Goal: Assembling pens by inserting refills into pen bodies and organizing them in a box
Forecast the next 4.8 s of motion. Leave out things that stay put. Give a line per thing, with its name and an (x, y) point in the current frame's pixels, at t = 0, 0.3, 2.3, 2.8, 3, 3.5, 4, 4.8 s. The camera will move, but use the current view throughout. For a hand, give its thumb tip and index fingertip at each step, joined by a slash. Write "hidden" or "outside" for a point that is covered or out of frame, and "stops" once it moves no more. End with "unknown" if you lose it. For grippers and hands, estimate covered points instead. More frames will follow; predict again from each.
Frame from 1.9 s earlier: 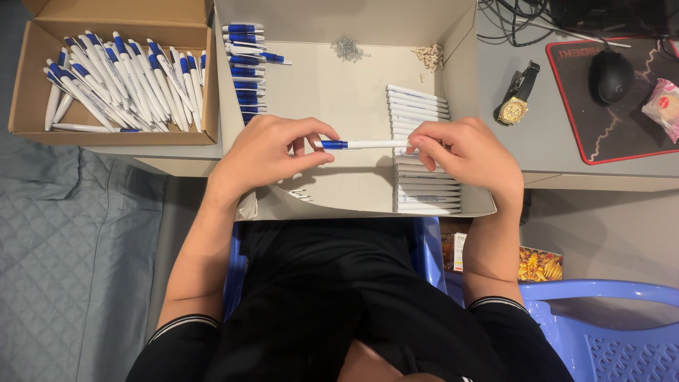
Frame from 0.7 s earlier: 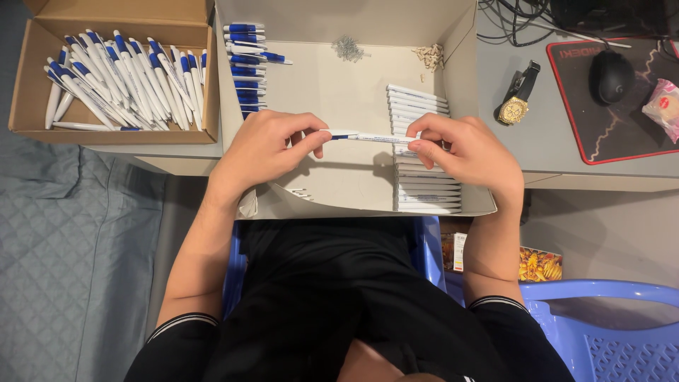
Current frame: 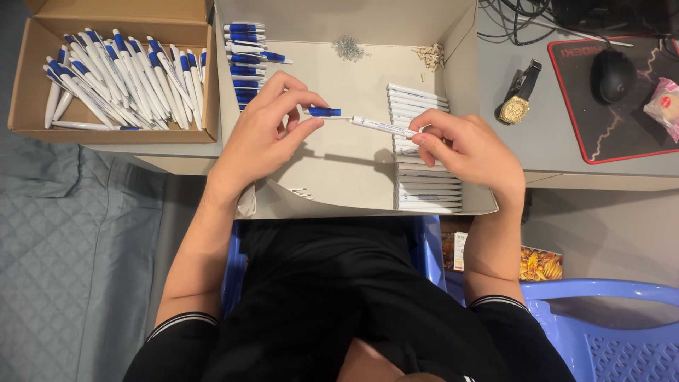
white pen barrel: (390, 128) (390, 125) (386, 142) stops

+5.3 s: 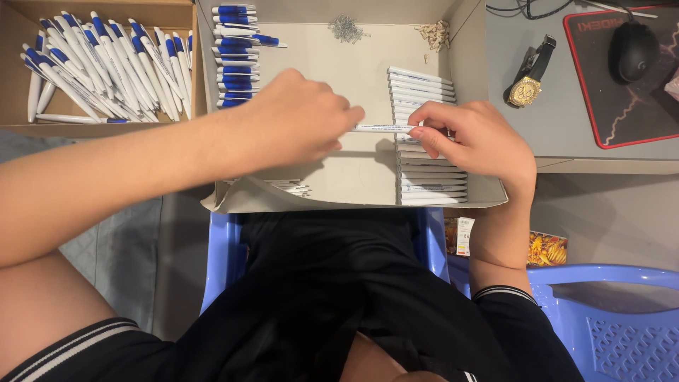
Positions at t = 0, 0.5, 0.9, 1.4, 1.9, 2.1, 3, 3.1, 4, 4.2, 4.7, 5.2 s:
white pen barrel: (388, 128) (393, 130) (422, 136) (424, 132) (423, 124) (422, 124) (425, 129) (425, 129) (431, 134) stops
thin white ink refill: hidden hidden hidden hidden (379, 123) (373, 122) (344, 127) (335, 131) hidden hidden (276, 180) (276, 179)
left hand: (335, 142)/(332, 122) (332, 127)/(332, 131) (353, 137)/(384, 127) (354, 137)/(406, 111) (326, 127)/(369, 102) (320, 126)/(344, 115) (287, 117)/(293, 117) (283, 123)/(284, 123) (236, 160)/(240, 171) (235, 162)/(240, 171) (234, 169)/(240, 173) (275, 144)/(275, 142)
right hand: (416, 130)/(417, 135) (419, 133)/(414, 131) (414, 140)/(409, 128) (416, 138)/(407, 127) (419, 126)/(395, 115) (419, 125)/(393, 115) (421, 130)/(405, 124) (422, 129)/(406, 125) (418, 136)/(412, 135) (417, 137)/(411, 138) (415, 140)/(409, 142) (416, 137)/(405, 140)

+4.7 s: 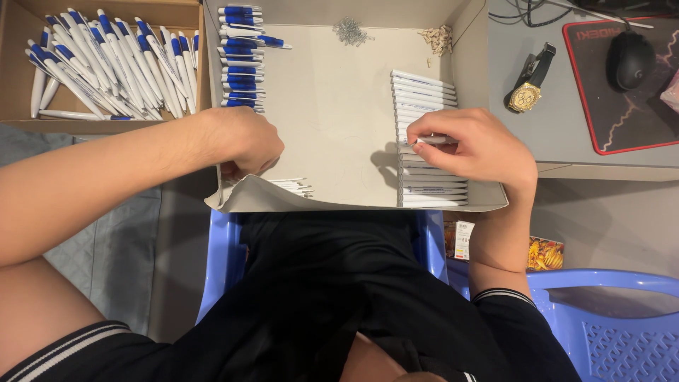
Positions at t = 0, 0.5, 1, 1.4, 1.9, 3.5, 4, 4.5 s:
white pen barrel: (433, 140) (434, 138) (439, 136) hidden hidden (429, 129) (428, 117) (417, 129)
left hand: (236, 168)/(243, 173) (278, 145)/(278, 143) (407, 144)/(395, 135) (403, 139)/(396, 136) (409, 134)/(406, 133) unknown
right hand: (417, 143)/(412, 145) (419, 140)/(408, 143) (417, 138)/(417, 148) (418, 136)/(418, 147) (416, 135)/(410, 144) (424, 134)/(409, 121) (428, 120)/(407, 113) (417, 130)/(399, 124)

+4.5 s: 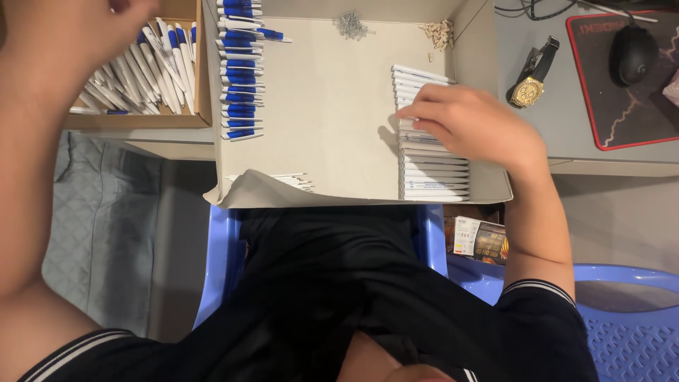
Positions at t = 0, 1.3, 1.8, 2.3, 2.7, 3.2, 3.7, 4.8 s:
white and blue click pen: hidden hidden hidden hidden hidden (372, 105) (383, 116) (382, 127)
left hand: (150, 16)/(127, 28) (147, 52)/(164, 54) (156, 60)/(151, 53) (156, 30)/(148, 32) unknown
right hand: (419, 122)/(400, 116) (416, 136)/(406, 137) (416, 137)/(404, 136) (412, 139)/(405, 137) (412, 136)/(403, 133) (413, 144)/(401, 108) (432, 120)/(429, 133) (424, 118)/(437, 148)

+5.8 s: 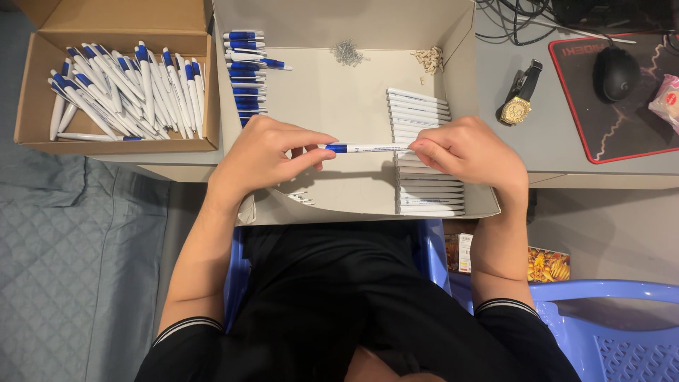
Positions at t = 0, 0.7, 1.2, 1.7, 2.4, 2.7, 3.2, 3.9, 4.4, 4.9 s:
left hand: (327, 150)/(337, 146) (328, 149)/(337, 150) (327, 148)/(335, 154) (326, 148)/(328, 164) (332, 156)/(341, 135) (331, 153)/(338, 141) (329, 152)/(337, 144) (327, 151)/(335, 147) (327, 150)/(336, 148) (330, 149)/(334, 156)
right hand: (413, 140)/(433, 164) (412, 143)/(405, 155) (416, 148)/(405, 144) (415, 151)/(408, 141) (416, 136)/(419, 155) (415, 136)/(420, 156) (416, 139)/(413, 152) (415, 144)/(409, 143) stops

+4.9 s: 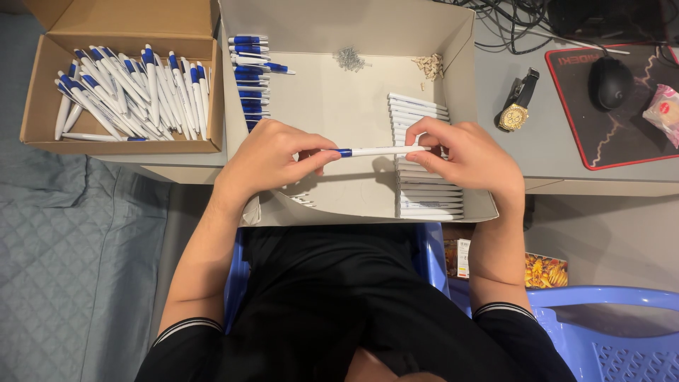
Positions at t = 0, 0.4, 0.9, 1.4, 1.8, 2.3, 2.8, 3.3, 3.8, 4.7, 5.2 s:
left hand: (332, 153)/(336, 160) (340, 166)/(345, 131) (334, 157)/(341, 142) (333, 155)/(340, 144) (332, 153)/(339, 150) (330, 150)/(338, 155) (336, 161)/(345, 136) (332, 159)/(336, 145) (332, 157)/(337, 146) (331, 153)/(335, 152) (330, 153)/(335, 155)
right hand: (417, 155)/(409, 144) (418, 142)/(410, 148) (416, 139)/(420, 159) (417, 145)/(411, 150) (415, 152)/(408, 146) (416, 155)/(409, 143) (415, 150)/(408, 146) (415, 141)/(420, 161) (415, 144)/(414, 158) (415, 152)/(408, 148) (416, 155)/(411, 146)

